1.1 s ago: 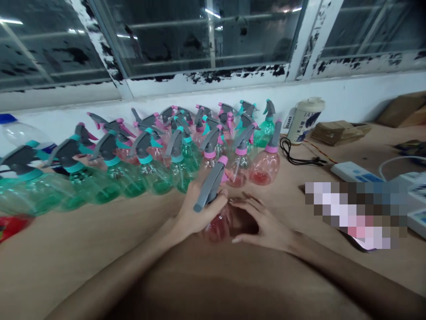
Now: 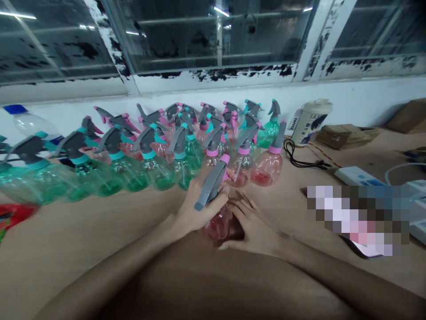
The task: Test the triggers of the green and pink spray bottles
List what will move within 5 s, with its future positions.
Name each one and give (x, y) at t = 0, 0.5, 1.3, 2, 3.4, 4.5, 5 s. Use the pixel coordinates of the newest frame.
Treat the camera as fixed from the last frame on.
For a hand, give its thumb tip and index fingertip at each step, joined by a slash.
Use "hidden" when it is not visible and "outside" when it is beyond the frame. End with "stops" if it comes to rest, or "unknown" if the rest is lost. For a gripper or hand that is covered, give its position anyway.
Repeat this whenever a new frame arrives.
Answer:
left hand: (226, 189)/(225, 190) (230, 190)/(229, 191) (230, 190)/(228, 186) (231, 189)/(230, 183) (230, 190)/(222, 193) (229, 189)/(219, 195) (230, 187)/(224, 194)
right hand: (224, 253)/(222, 204) (224, 252)/(221, 207) (227, 259)/(224, 199) (226, 245)/(231, 193) (230, 232)/(237, 191) (229, 233)/(236, 191) (227, 242)/(235, 201)

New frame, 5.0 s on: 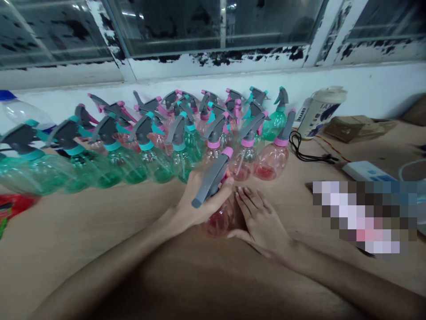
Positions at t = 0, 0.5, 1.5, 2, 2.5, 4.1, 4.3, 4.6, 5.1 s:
pink spray bottle: (216, 207) (224, 212) hidden hidden (304, 156) stops
green spray bottle: (8, 175) (8, 175) (8, 175) (8, 175) (8, 175) outside outside (85, 198) (252, 203)
right hand: (226, 236)/(235, 194) (213, 243)/(226, 189) unknown

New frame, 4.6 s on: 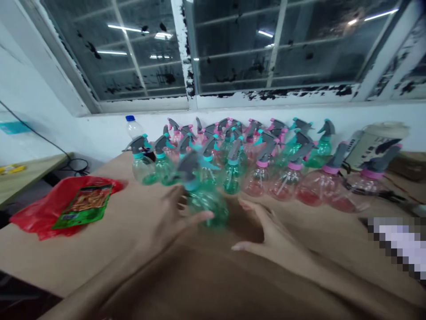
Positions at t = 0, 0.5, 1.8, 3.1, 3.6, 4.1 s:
green spray bottle: (170, 179) (326, 211) (300, 211) (309, 217) (320, 211) (324, 206)
right hand: (240, 246)/(242, 204) (300, 246)/(304, 204) (285, 256)/(281, 214) (279, 211)/(282, 187) (294, 213)/(284, 190) (294, 203)/(297, 204)

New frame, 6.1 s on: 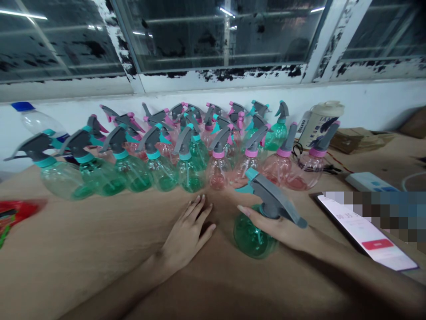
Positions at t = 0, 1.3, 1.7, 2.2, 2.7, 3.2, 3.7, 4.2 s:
green spray bottle: (258, 226) hidden (261, 231) (258, 232) (257, 232) (261, 239) (258, 239) (254, 242)

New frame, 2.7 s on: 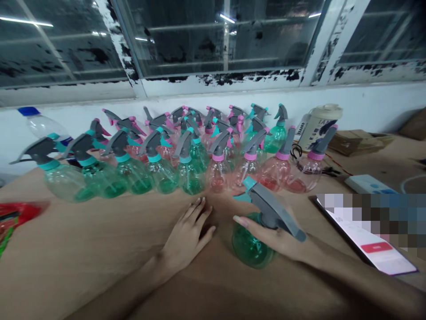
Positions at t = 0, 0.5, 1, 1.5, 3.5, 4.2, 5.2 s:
green spray bottle: (256, 235) (259, 241) (256, 241) (253, 243) (41, 191) (33, 185) (33, 185)
green spray bottle: (62, 180) (62, 180) (62, 180) (62, 180) (62, 180) (63, 190) (221, 257)
right hand: (239, 219)/(236, 198) (241, 223)/(239, 214) (239, 235)/(232, 190) (234, 240)/(231, 197) (153, 244)/(159, 223) (165, 246)/(167, 228) (201, 236)/(217, 194)

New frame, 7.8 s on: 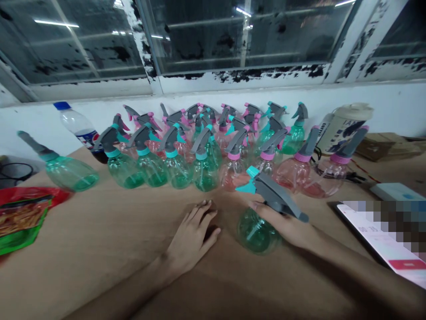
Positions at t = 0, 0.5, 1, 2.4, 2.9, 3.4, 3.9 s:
green spray bottle: (260, 223) (264, 224) (262, 223) (264, 227) (262, 226) (263, 228) (241, 249)
left hand: (217, 230)/(218, 214) (217, 230)/(217, 214) (217, 230)/(218, 214) (217, 229)/(218, 214) (218, 229)/(218, 214) (217, 229)/(219, 215) (254, 288)/(232, 224)
right hand: (252, 201)/(259, 210) (248, 203)/(246, 205) (253, 203)/(245, 191) (248, 205)/(247, 206) (246, 206)/(256, 216) (246, 208)/(245, 203) (217, 235)/(219, 201)

